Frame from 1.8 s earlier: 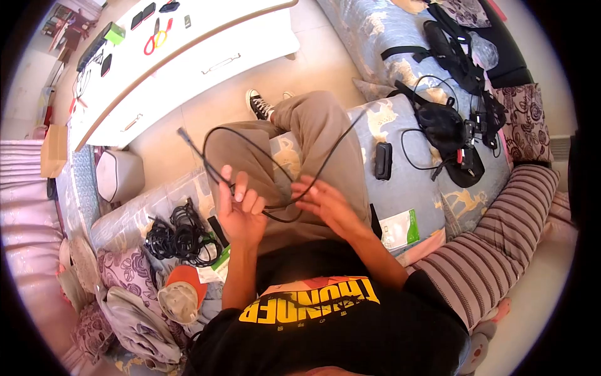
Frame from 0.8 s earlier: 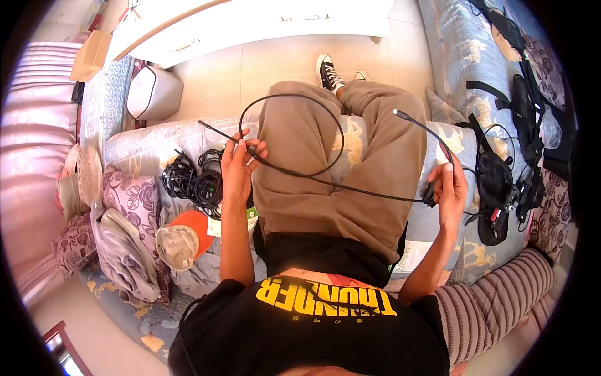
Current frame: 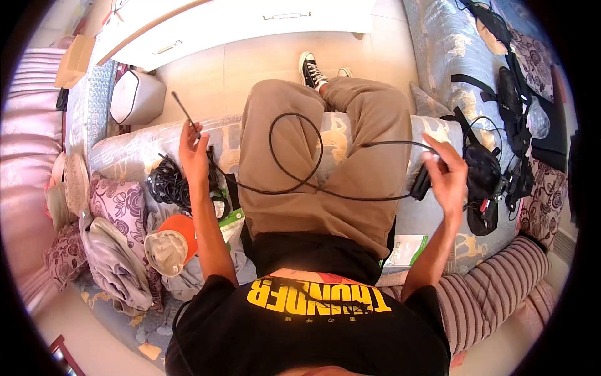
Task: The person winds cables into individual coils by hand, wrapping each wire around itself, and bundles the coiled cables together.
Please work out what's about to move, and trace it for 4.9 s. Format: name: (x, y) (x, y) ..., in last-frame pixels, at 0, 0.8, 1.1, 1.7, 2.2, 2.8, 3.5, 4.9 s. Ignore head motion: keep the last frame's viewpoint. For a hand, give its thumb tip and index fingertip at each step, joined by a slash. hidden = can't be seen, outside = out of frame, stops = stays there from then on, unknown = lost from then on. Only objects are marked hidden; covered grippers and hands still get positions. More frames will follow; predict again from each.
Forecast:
black cable with grey strap: (297, 174) (319, 157) (316, 150) (296, 145) (280, 152) (286, 149) (278, 150) (302, 161)
left hand: (204, 133)/(189, 120) (282, 168)/(266, 148) (279, 160)/(273, 146) (251, 151)/(262, 135) (222, 145)/(232, 145) (233, 157)/(240, 177) (230, 149)/(238, 169) (254, 147)/(274, 151)
right hand: (429, 155)/(426, 137) (281, 147)/(270, 140) (285, 161)/(287, 140) (297, 189)/(290, 168) (322, 187)/(312, 186) (334, 166)/(323, 160) (363, 161)/(350, 155) (339, 167)/(336, 165)

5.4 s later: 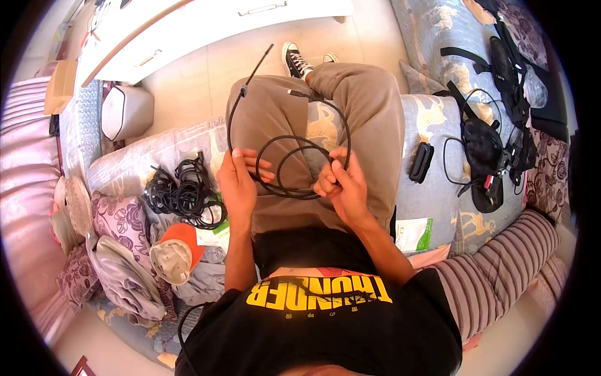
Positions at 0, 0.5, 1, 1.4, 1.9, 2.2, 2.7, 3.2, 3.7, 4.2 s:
black cable with grey strap: (293, 165) (299, 159) (295, 148) (284, 155) (289, 166) (286, 167) (288, 166) (289, 165) (294, 168) (297, 177)
left hand: (234, 148)/(254, 153) (252, 163)/(290, 161) (258, 168)/(275, 177) (247, 163)/(259, 178) (250, 165)/(258, 184) (245, 165)/(253, 187) (251, 163)/(257, 183) (252, 166)/(263, 186) (258, 156)/(276, 170) (269, 156)/(278, 175)
right hand: (338, 160)/(332, 155) (345, 153)/(336, 141) (353, 150)/(335, 144) (386, 149)/(371, 159) (369, 146)/(353, 156) (355, 134)/(340, 135) (358, 153)/(342, 172) (307, 170)/(319, 146) (318, 173)/(316, 157) (310, 173)/(308, 161)

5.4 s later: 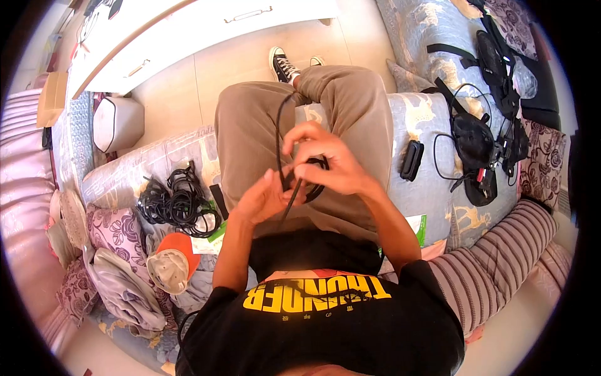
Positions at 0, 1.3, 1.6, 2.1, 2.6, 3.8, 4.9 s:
black cable with grey strap: (302, 176) (248, 133) (253, 135) (263, 151) (290, 157) (292, 165) (302, 168)
left hand: (269, 165)/(305, 169) (252, 179)/(227, 165) (258, 175)/(235, 163) (232, 166)/(232, 168) (250, 143)/(264, 163) (254, 148)/(263, 170) (292, 151)/(288, 159)
right hand: (298, 171)/(303, 173) (337, 148)/(323, 144) (327, 168)/(303, 170) (318, 155)/(312, 139) (304, 159)/(310, 139) (321, 144)/(312, 132) (326, 150)/(315, 147)

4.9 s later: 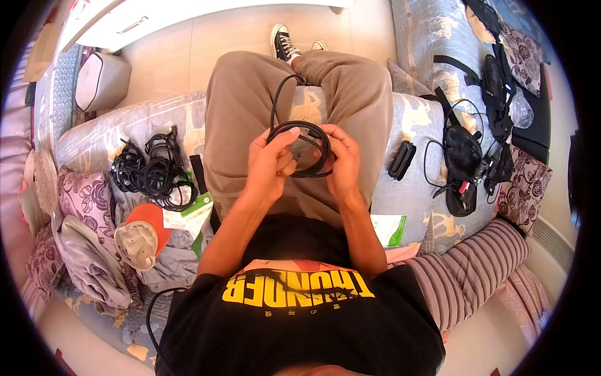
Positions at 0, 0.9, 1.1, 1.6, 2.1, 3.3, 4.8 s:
black cable with grey strap: (299, 149) (307, 153) (308, 151) (310, 168) (302, 157) (296, 134) (268, 116)
left hand: (292, 129)/(287, 136) (287, 126)/(294, 135) (290, 122)/(297, 134) (292, 139)/(303, 160) (277, 125)/(289, 151) (258, 125)/(272, 142) (231, 103)/(248, 122)
right hand: (326, 135)/(315, 128) (305, 136)/(312, 129) (305, 130)/(312, 124) (303, 139)/(313, 134) (307, 148)/(295, 124) (314, 116)/(313, 103) (308, 175)/(275, 152)

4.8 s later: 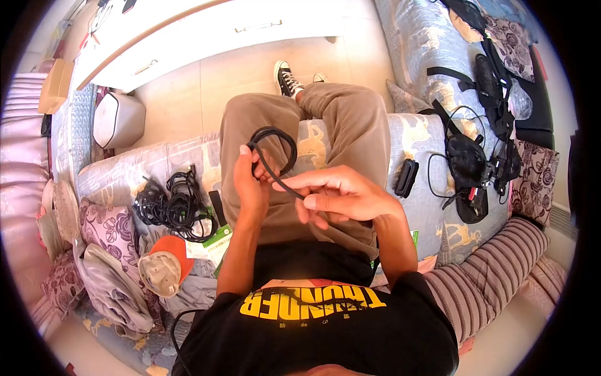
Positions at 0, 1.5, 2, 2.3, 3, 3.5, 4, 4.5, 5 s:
black cable with grey strap: (272, 154) (288, 167) (295, 176) (301, 190) (284, 160) (296, 160) (294, 156) (302, 182) (312, 182)
left hand: (241, 144)/(257, 160) (252, 154)/(262, 175) (263, 158)/(265, 180) (271, 168)/(268, 192) (249, 155)/(263, 172) (263, 163)/(291, 164) (263, 161)/(287, 163) (265, 175)/(300, 208) (279, 198)/(295, 229)
right hand: (308, 201)/(280, 185) (317, 169)/(307, 152) (316, 202)/(306, 194) (370, 143)/(355, 130) (341, 218)/(336, 197) (321, 184)/(316, 171) (306, 193)/(301, 172) (314, 190)/(320, 184) (333, 193)/(338, 184)

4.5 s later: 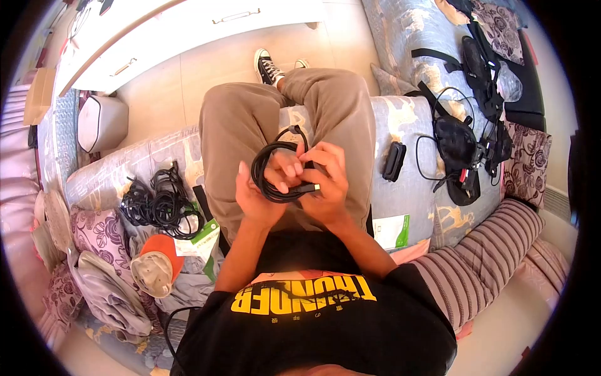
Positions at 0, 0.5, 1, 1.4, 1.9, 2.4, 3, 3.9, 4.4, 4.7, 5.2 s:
black cable with grey strap: (282, 170) (292, 170) (309, 187) (310, 189) (315, 189) (294, 178) (183, 196) (236, 190) (222, 196) (223, 201) (181, 223)
loosely coiled black cable bundle: (170, 211) (170, 211) (170, 211) (170, 211) (170, 211) (170, 211) (170, 211) (170, 211) (174, 216) (162, 219) (100, 217)
left hand: (242, 165)/(280, 198) (257, 188)/(277, 220) (248, 146)/(290, 170) (282, 154)/(285, 187) (285, 156)/(289, 187) (267, 167)/(281, 177) (172, 215)/(160, 209) (167, 231)/(155, 235) (185, 231)/(178, 226) (161, 240)/(158, 232) (96, 245)/(81, 222)
right hand: (295, 178)/(301, 172) (316, 180)/(320, 170) (318, 177)/(319, 167) (335, 158)/(324, 157) (341, 148)/(327, 151) (322, 155)/(302, 163) (186, 200)/(178, 181) (220, 180)/(214, 178) (202, 187)/(202, 185) (211, 193)/(208, 187) (195, 223)/(180, 207)

